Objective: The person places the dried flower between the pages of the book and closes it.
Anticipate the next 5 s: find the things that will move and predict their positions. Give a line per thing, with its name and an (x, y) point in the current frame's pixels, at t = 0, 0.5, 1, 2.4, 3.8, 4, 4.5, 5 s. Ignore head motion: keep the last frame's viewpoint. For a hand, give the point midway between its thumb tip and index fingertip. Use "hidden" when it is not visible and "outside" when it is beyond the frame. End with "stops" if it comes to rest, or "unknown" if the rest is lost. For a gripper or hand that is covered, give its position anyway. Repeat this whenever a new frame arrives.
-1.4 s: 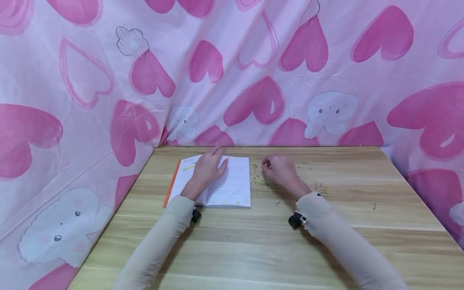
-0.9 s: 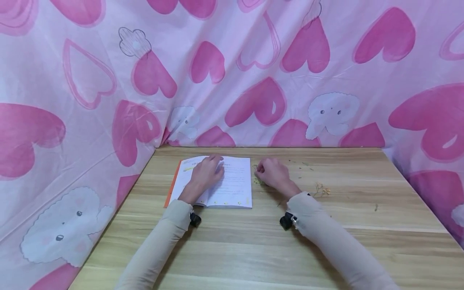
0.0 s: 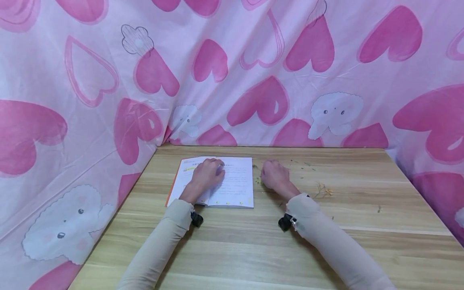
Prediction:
small yellow-green dried flower: (257, 167) (252, 166) (233, 170) (230, 175) (230, 175) (230, 175) (230, 175) hidden
right hand: (267, 176) (262, 174) (244, 175) (245, 168) (245, 168) (245, 168) (251, 164) (253, 162)

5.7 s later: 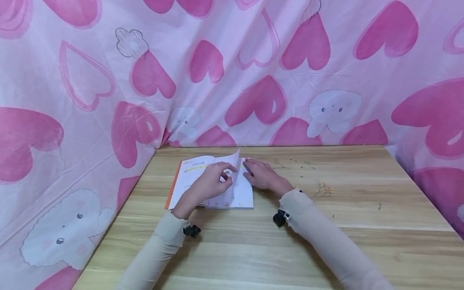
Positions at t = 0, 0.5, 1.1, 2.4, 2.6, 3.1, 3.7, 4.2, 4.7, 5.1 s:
left hand: (234, 176) (234, 163) (227, 160) (180, 163) (176, 168) (178, 177) (180, 183) (188, 180) (209, 173) (217, 174)

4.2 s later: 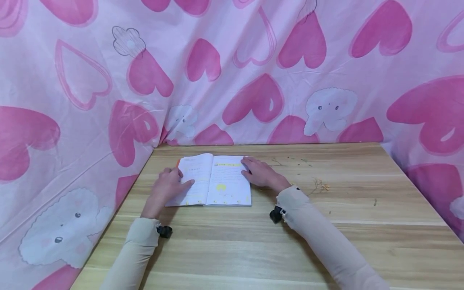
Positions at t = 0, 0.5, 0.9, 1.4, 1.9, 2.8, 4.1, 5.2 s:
orange dried flower sprig: hidden hidden hidden hidden (269, 166) (267, 164) (227, 173) (223, 173)
left hand: (186, 179) (207, 171) (215, 173) stops
right hand: (242, 166) (242, 166) (242, 166) (257, 162) (283, 165) (287, 167) (245, 175) (244, 166)

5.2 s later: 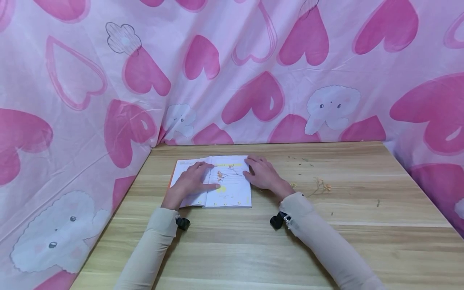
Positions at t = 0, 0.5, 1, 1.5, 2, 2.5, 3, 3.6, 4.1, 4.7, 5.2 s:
left hand: (216, 177) (216, 177) (238, 187) (247, 192) (250, 190) (239, 178) (232, 169) (222, 160) (209, 154) (193, 153) (181, 156)

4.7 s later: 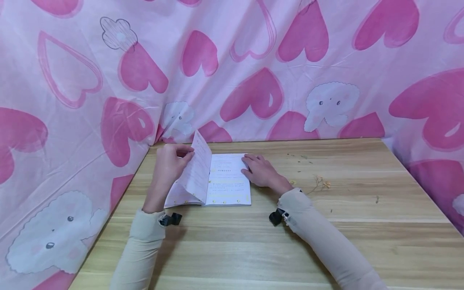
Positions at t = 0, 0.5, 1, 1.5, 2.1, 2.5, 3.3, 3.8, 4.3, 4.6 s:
left hand: (192, 152) (179, 155) (176, 166) (180, 174) (197, 168) (206, 168) stops

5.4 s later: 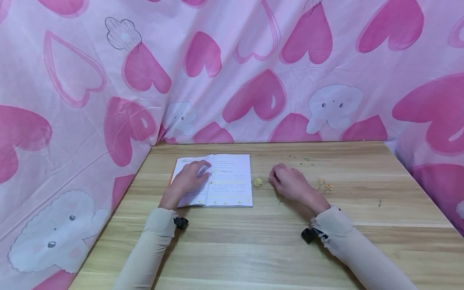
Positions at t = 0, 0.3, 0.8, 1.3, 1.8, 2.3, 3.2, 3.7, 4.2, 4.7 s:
bushy yellow dried flower sprig: (259, 182) (256, 177) (243, 174) (234, 172) (231, 169) stops
left hand: (209, 170) (210, 170) (209, 171) (209, 170) (210, 170) (210, 170) (210, 170) (215, 170) (244, 195) (249, 193)
right hand: (273, 180) (269, 176) (257, 173) (248, 170) (244, 170) (242, 173) (245, 164) stops

